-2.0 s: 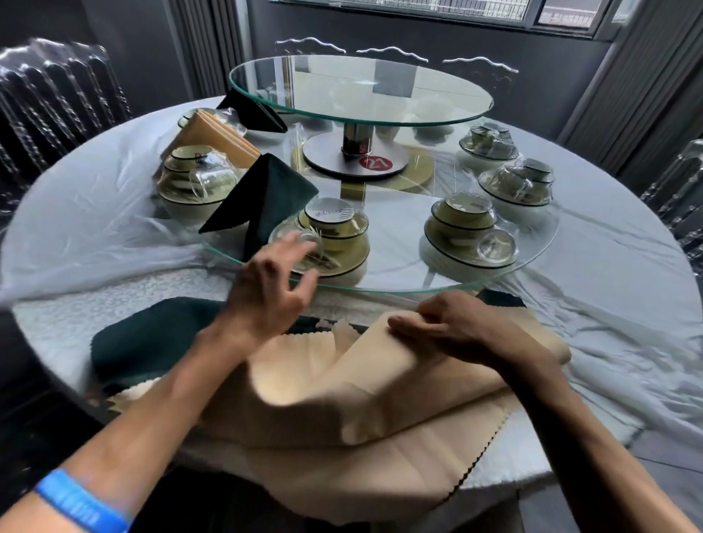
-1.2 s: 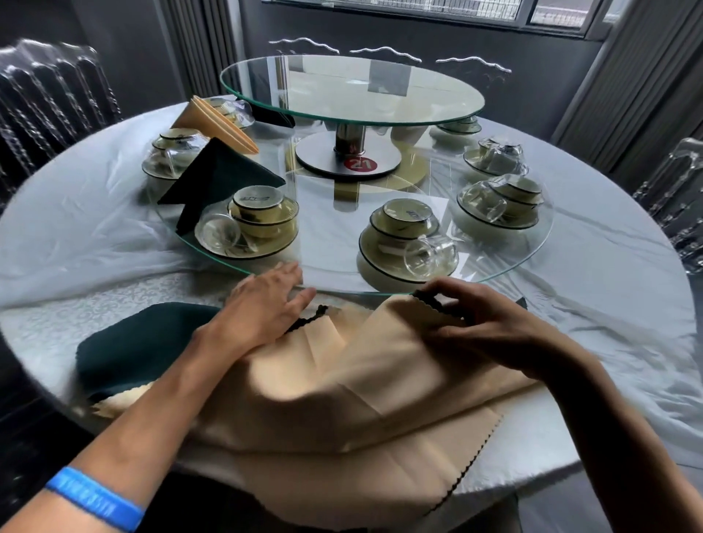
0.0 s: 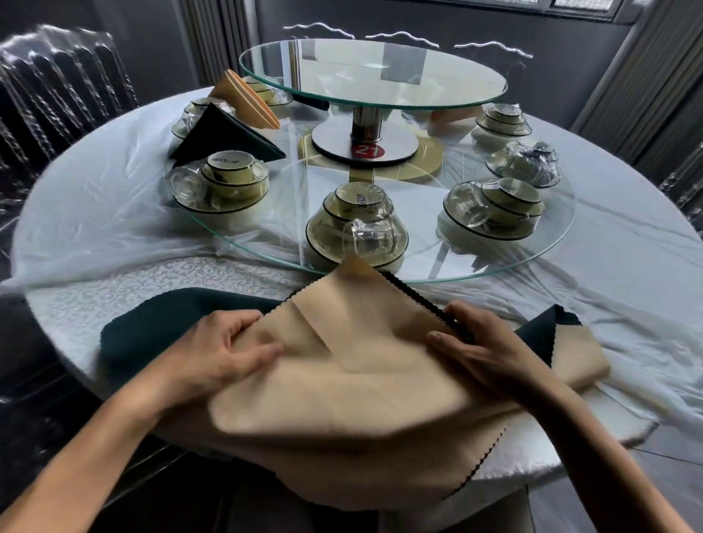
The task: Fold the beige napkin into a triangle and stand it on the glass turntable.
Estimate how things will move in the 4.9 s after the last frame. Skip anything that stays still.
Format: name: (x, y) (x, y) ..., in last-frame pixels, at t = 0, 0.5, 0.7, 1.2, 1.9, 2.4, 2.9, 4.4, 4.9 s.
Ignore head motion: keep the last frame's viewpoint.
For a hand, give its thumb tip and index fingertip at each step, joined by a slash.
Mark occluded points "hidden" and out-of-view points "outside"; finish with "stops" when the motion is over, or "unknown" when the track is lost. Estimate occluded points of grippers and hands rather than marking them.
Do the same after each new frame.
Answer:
beige cloth napkin: (357, 385) (359, 345) (360, 284) (365, 317) (361, 339) (374, 379) (370, 375) (366, 314) (372, 311)
stack of beige and dark green napkins: (341, 412) (358, 375) (365, 313) (369, 296) (385, 390) stops
left hand: (289, 356)/(280, 345) (298, 254)/(293, 246) (298, 138)/(303, 131) (338, 246)/(348, 236) (302, 378)/(299, 383) (313, 329)/(302, 336) (317, 361)/(324, 331) (328, 217)/(326, 205) (329, 217)/(331, 212)
right hand: (427, 335)/(440, 337) (451, 272)/(448, 270) (461, 171)/(451, 168) (418, 217)/(422, 190) (428, 428)/(419, 407) (460, 332)/(475, 350) (425, 345)/(416, 328) (421, 238)/(425, 245) (420, 221)/(422, 236)

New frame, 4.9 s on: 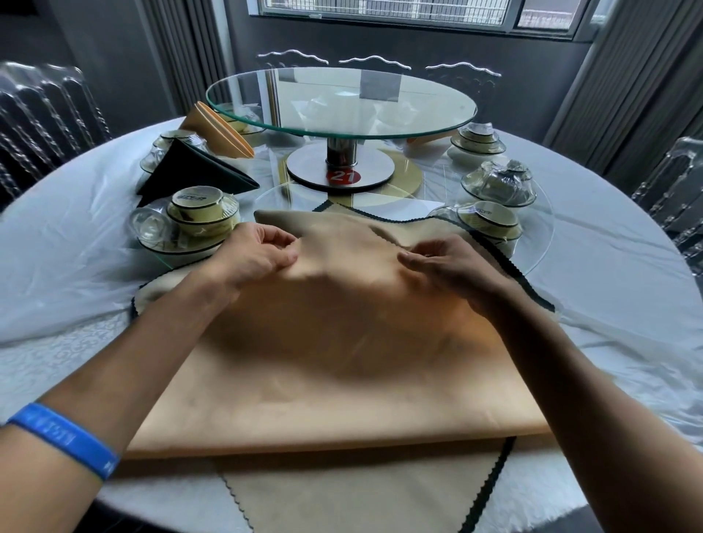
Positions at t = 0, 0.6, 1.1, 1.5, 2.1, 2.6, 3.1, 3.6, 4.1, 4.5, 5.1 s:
beige cloth napkin: (351, 352) (340, 340) (342, 337) (344, 336) (328, 338) (338, 345) (335, 346) (340, 347) (336, 356) (333, 353) (308, 376)
left hand: (301, 254)/(303, 249) (305, 221)/(308, 219) (303, 215)/(308, 221) (300, 213)/(305, 222) (380, 487)/(361, 426) (365, 492)/(364, 428) (375, 486)/(365, 424) (358, 485)/(349, 417) (69, 465)/(84, 403) (57, 423)/(84, 397) (46, 289)/(78, 284)
right hand: (396, 254)/(400, 269) (387, 222)/(396, 241) (383, 228)/(400, 251) (389, 229)/(412, 255) (386, 227)/(395, 240) (395, 444)/(406, 414) (541, 440)/(560, 382) (373, 458)/(386, 415) (367, 467)/(384, 414) (366, 465)/(386, 410) (287, 492)/(298, 489)

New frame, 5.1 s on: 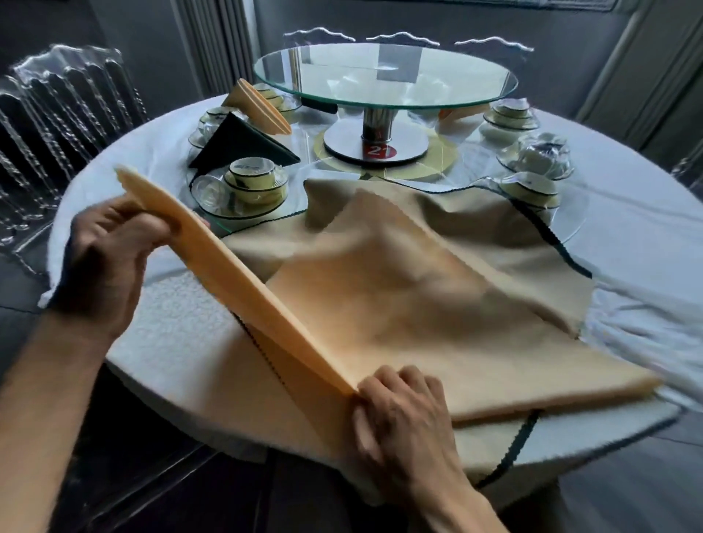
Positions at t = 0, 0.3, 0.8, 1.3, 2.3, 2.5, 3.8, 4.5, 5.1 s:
beige cloth napkin: (379, 313) (386, 339) (393, 334) (395, 340) (397, 344) (394, 343) (391, 350) (390, 335) (351, 321)
left hand: (170, 228)/(197, 223) (283, 241)/(288, 245) (323, 245)/(325, 242) (290, 257)/(282, 252) (255, 332)/(244, 326) (327, 400)/(326, 372) (393, 437)/(353, 364) (400, 445)/(353, 371) (418, 474)/(380, 370)
right hand: (358, 413)/(366, 413) (366, 448)/(362, 396) (363, 426)/(360, 405) (335, 455)/(353, 393) (353, 484)/(348, 410) (358, 482)/(354, 409) (487, 439)/(455, 401) (551, 248)/(547, 241) (351, 222)/(344, 225)

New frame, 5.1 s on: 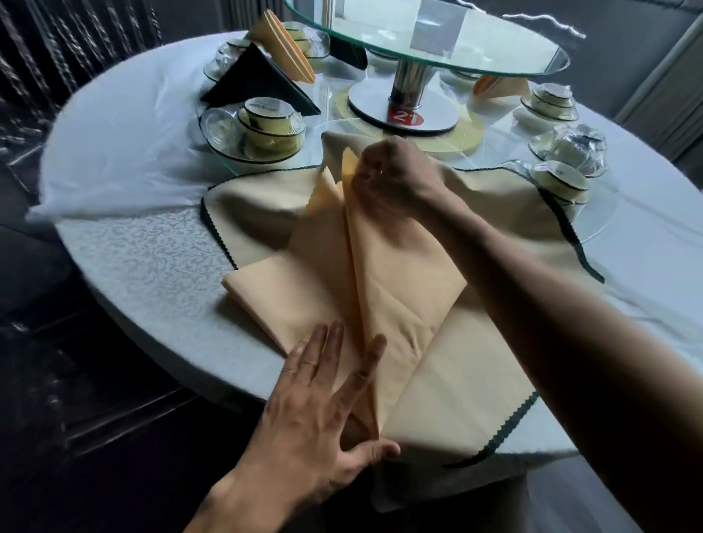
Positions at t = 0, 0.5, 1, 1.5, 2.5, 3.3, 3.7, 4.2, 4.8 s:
beige cloth napkin: (351, 286) (346, 289) (373, 278) (479, 323) (481, 322) (475, 324) (482, 326) (484, 329) (475, 329)
left hand: (397, 446)/(374, 339) (384, 433)/(385, 350) (358, 398)/(390, 368) (380, 407)/(405, 382) (430, 409)/(426, 363) (433, 434)/(426, 367) (432, 433)/(428, 370) (368, 383)/(414, 362) (451, 363)/(474, 359)
right hand: (366, 182)/(359, 185) (322, 196)/(341, 177) (407, 174)/(408, 155) (549, 267)/(564, 248) (554, 245)/(562, 259) (486, 406)/(492, 374) (480, 412)/(485, 365) (450, 416)/(459, 371) (533, 415)/(497, 392)

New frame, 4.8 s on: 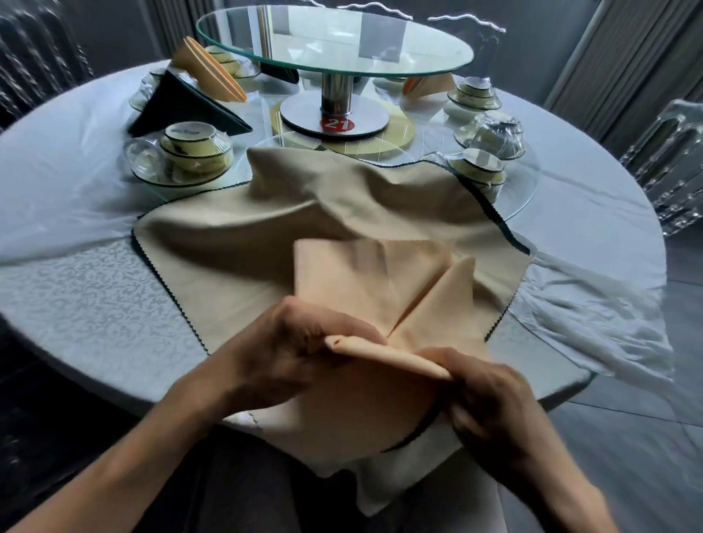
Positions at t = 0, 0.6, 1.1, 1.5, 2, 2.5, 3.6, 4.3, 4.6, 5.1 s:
beige cloth napkin: (384, 313) (352, 366) (347, 375) (348, 386) (347, 379) (352, 363) (344, 367) (352, 359) (358, 356) (356, 350)
left hand: (359, 347)/(381, 341) (344, 279)/(349, 283) (306, 318)/(319, 307) (331, 322)/(334, 298) (252, 381)/(257, 343) (306, 306)/(294, 309) (269, 360)/(278, 359) (355, 301)/(337, 320) (348, 312)/(340, 306) (328, 434)/(349, 390)
right hand: (447, 384)/(417, 369) (401, 312)/(406, 317) (387, 305)/(391, 312) (350, 309)/(352, 285) (439, 359)/(441, 321) (386, 298)/(392, 300) (409, 385)/(388, 375) (374, 302)/(386, 318) (374, 293)/(388, 292) (427, 342)/(429, 346)

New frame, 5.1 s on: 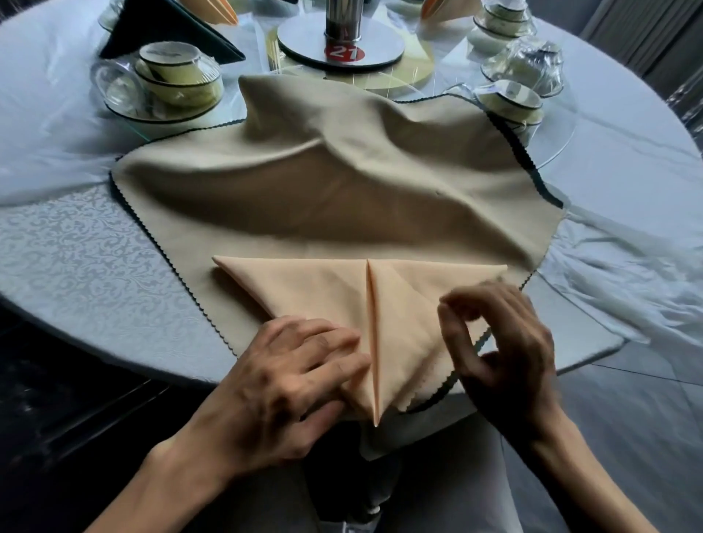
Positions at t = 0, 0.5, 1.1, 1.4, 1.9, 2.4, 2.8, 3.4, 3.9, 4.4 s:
beige cloth napkin: (368, 313) (373, 313) (382, 315) (381, 321) (379, 326) (374, 326) (378, 328) (429, 323) (399, 293) (387, 295)
left hand: (337, 402)/(359, 356) (339, 377)/(386, 336) (349, 388)/(398, 359) (362, 403)/(387, 364) (368, 289)/(372, 273) (358, 265)/(350, 271) (367, 287)/(397, 276) (450, 264)/(507, 214) (375, 339)/(371, 280) (317, 336)/(337, 298)
right hand: (450, 306)/(452, 311) (415, 401)/(414, 383) (409, 402)/(402, 406) (446, 376)/(433, 363) (384, 309)/(380, 271) (387, 313)/(374, 261) (398, 305)/(392, 272) (445, 321)/(432, 291) (441, 306)/(441, 263) (479, 326)/(477, 302)

